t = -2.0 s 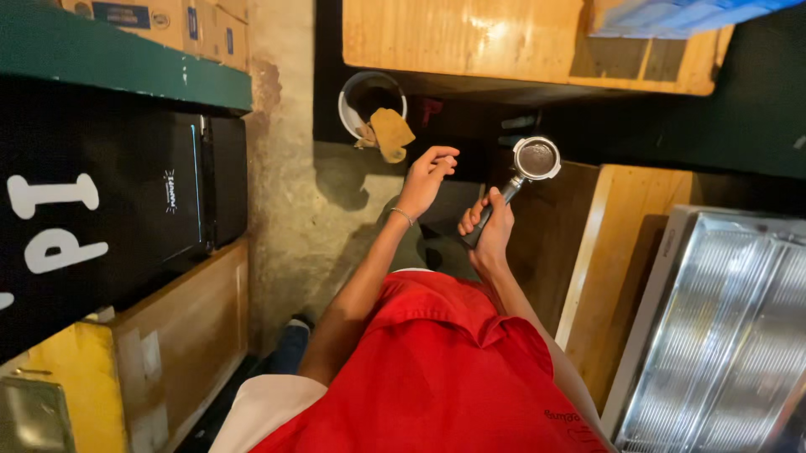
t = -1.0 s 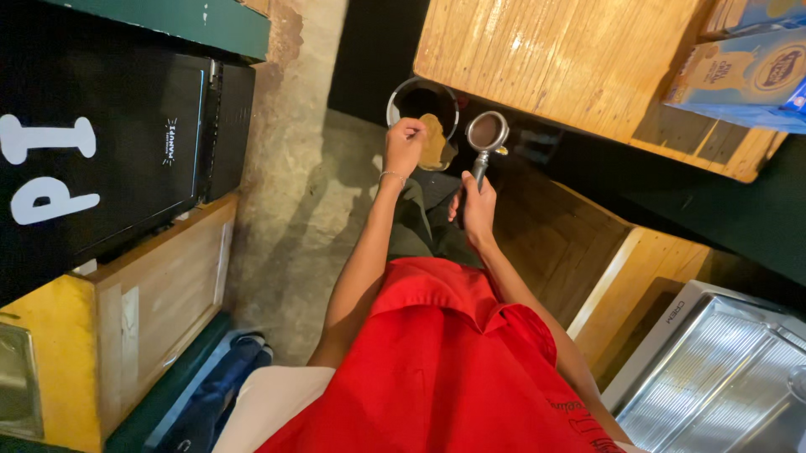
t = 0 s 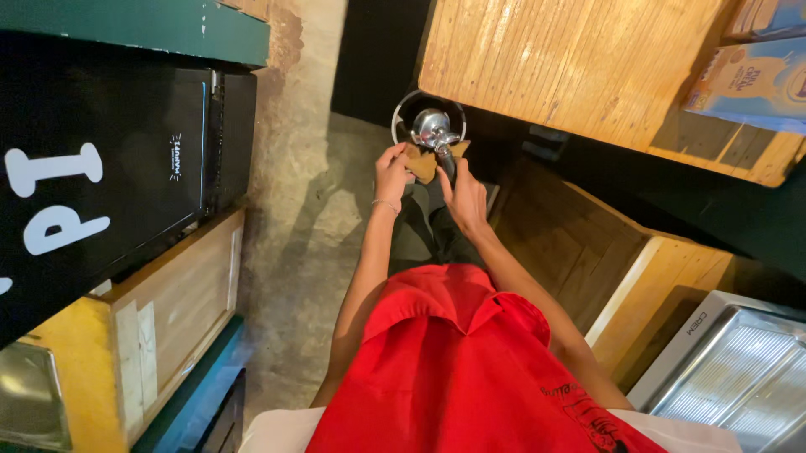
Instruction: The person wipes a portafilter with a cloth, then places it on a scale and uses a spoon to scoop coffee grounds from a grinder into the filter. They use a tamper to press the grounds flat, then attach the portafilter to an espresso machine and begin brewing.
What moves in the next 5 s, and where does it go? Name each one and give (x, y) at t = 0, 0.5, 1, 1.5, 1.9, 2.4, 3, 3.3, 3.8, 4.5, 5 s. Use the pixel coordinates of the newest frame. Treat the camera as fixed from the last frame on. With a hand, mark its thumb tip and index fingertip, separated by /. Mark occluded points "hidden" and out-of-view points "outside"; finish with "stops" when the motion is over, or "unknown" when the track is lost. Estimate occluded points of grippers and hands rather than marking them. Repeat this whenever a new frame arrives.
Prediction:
steel portafilter with black handle: (440, 142) (451, 141) (452, 137) (481, 159) (483, 167) (476, 173) (449, 151) (446, 151) (466, 177) (454, 165) (479, 172)
tan cleaning cloth: (422, 164) (424, 162) (431, 161) (437, 157) (431, 160) (432, 159) (412, 146) (408, 150) (436, 142) (433, 168) (441, 148)
left hand: (408, 156)/(407, 145) (407, 155)/(409, 142) (411, 144)/(417, 138) (427, 145)/(417, 147) (427, 156)/(425, 150) (420, 145)/(419, 148) (411, 140)/(414, 153) (402, 147)/(408, 163) (432, 168)/(431, 164) (430, 126)/(429, 127) (457, 140)/(446, 138)
right hand: (439, 172)/(452, 167) (449, 168)/(464, 161) (452, 162)/(467, 158) (491, 172)/(471, 186) (494, 178)/(473, 192) (488, 183)/(468, 198) (449, 180)/(462, 177) (445, 176)/(453, 175) (475, 177)/(461, 198) (447, 191)/(454, 198) (492, 181)/(473, 200)

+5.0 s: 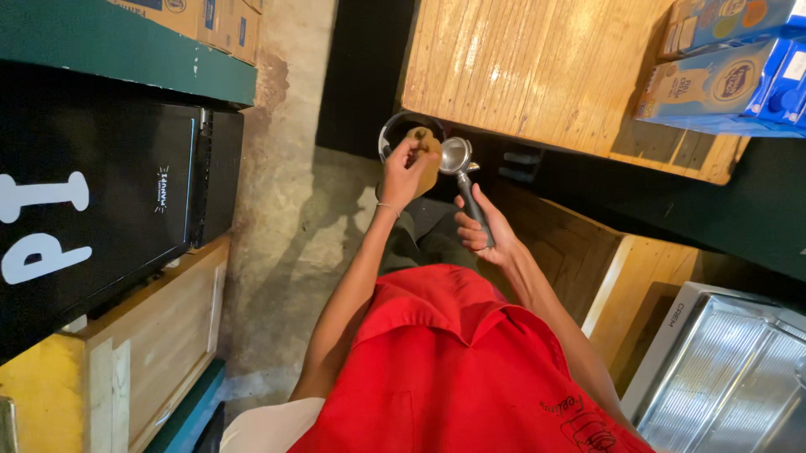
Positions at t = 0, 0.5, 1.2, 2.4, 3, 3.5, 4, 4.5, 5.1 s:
steel portafilter with black handle: (462, 176) (452, 180) (458, 180) (444, 170) (467, 173) (465, 171) (465, 171) (439, 180) (460, 180)
tan cleaning cloth: (426, 159) (434, 149) (441, 153) (427, 164) (437, 156) (438, 174) (431, 164) (425, 175) (425, 175)
left hand: (439, 152)/(430, 151) (431, 155)/(424, 144) (433, 164)/(435, 162) (414, 135)/(413, 133) (430, 143)/(434, 145) (418, 154)/(424, 157) (423, 149)/(422, 154) (402, 159)/(400, 146) (433, 157)/(435, 141)
right hand: (474, 184)/(458, 203) (457, 181)/(448, 206) (466, 180)/(453, 204) (445, 190)/(444, 207) (476, 185)/(463, 206) (470, 192)/(464, 208) (469, 193)/(462, 208) (446, 206)/(461, 207) (475, 198)/(459, 204)

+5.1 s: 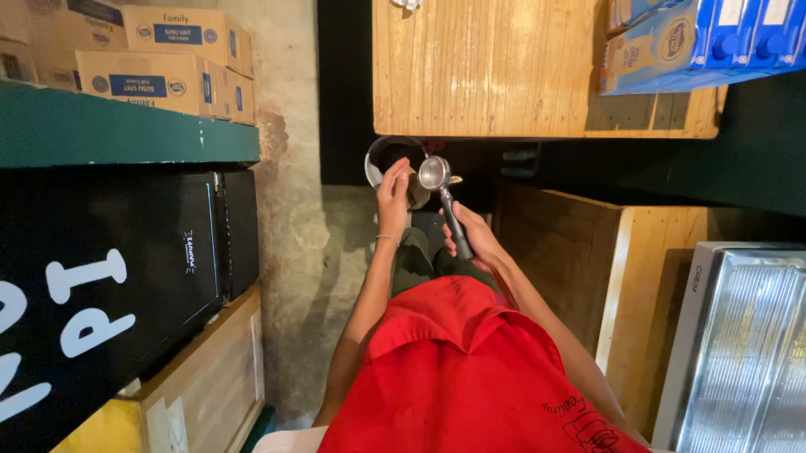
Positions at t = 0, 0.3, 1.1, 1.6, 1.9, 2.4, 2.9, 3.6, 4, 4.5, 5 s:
steel portafilter with black handle: (442, 190) (471, 217) (652, 385) (718, 415) (761, 395) (737, 370) (711, 381) stops
left hand: (405, 174)/(405, 159) (476, 192)/(472, 159) (699, 404)/(711, 384) (777, 442)/(787, 429) (794, 416)/(803, 403) (780, 411)/(773, 413) outside outside outside outside outside
right hand: (453, 203)/(441, 212) (494, 235)/(478, 243) (682, 440)/(659, 425) outside/(724, 452) (790, 448)/(780, 442) (765, 407)/(774, 417) outside outside outside outside outside

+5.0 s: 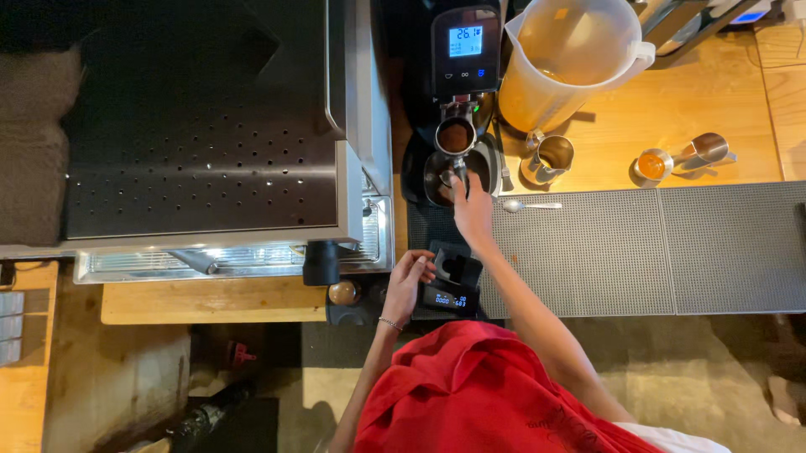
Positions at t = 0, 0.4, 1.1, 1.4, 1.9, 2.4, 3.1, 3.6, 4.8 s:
steel portafilter with black handle: (457, 154) (471, 236) (470, 272) stops
large metal spoon: (464, 185) (464, 185) (464, 185) (464, 185) (464, 185) (466, 180) (463, 191) (469, 195) (480, 223)
black dosing ring with silver rim: (455, 136) (465, 219) (452, 263) stops
left hand: (421, 258)/(431, 257) (432, 257)/(441, 257) (421, 273)/(431, 279) (426, 273)/(435, 281) (422, 273)/(430, 283) (419, 276)/(428, 286) (420, 271)/(429, 280) (421, 269)/(429, 278) (421, 277)/(430, 284)
right hand: (458, 177)/(464, 177) (476, 253)/(483, 253) (478, 276)/(490, 287) (479, 260)/(486, 265) (495, 209)/(504, 214) (481, 184)/(484, 178) (487, 192)/(480, 188) (499, 196)/(491, 192) (524, 229)/(511, 227)

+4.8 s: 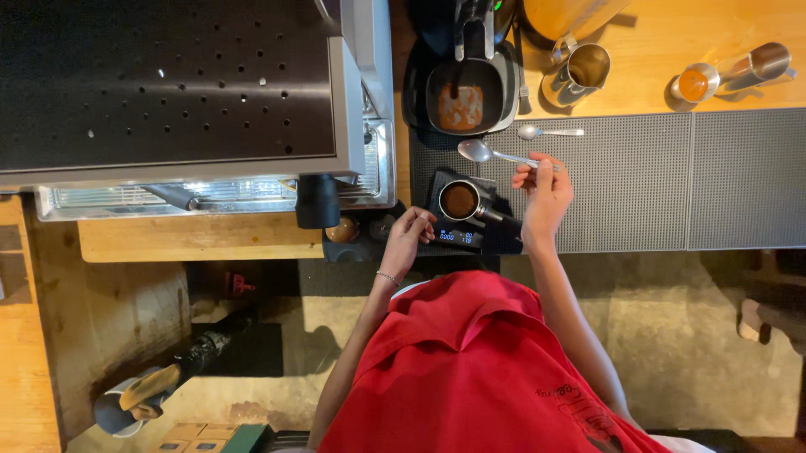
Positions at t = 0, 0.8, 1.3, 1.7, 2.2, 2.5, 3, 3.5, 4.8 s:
large metal spoon: (496, 155) (482, 114) (480, 123) (485, 129) (490, 205) (502, 179) (507, 135) (492, 119) (473, 113)
left hand: (424, 214)/(434, 222) (431, 190)/(442, 199) (429, 180)/(441, 188) (423, 190)/(435, 197) (425, 210)/(436, 216) (427, 213)/(438, 219) (431, 191)/(443, 197) (431, 176)/(442, 183) (424, 210)/(434, 215)
right hand: (547, 162)/(532, 159) (513, 118)/(501, 112) (514, 119)/(500, 117) (531, 130)/(516, 125) (528, 207)/(512, 209) (552, 188)/(533, 183) (551, 144)/(536, 138) (525, 118)/(513, 116) (494, 213)/(505, 208)

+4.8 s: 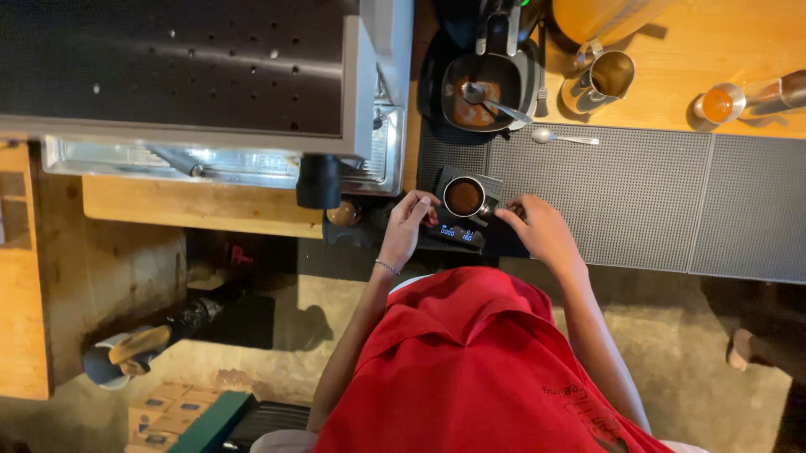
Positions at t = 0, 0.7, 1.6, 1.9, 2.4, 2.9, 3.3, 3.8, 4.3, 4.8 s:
steel portafilter with black handle: (485, 206) (455, 228) (346, 264) (348, 264) (338, 266) stops
black dosing ring with silver rim: (463, 196) (437, 211) (343, 245) (348, 246) (328, 251) (376, 250) (380, 240) stops
round black coffee distributor: (379, 218) (379, 218) (379, 218) (379, 218) (379, 218) (379, 218) (379, 218) (345, 242) (325, 254) (323, 255)
left hand: (428, 198)/(438, 204) (382, 252)/(393, 254) (341, 272)/(358, 275) (342, 272)/(349, 289) (334, 274)/(334, 291) (334, 274)/(333, 294) (336, 274)/(337, 293) (334, 275)/(335, 293) stops
right hand: (498, 211)/(510, 207) (450, 253)/(466, 247) (334, 281)/(337, 275) (326, 271)/(347, 251) (324, 270)/(331, 232) (365, 266)/(383, 232) (372, 245)/(375, 209) (330, 264)/(334, 229) (323, 274)/(305, 244) (297, 244)/(334, 254)

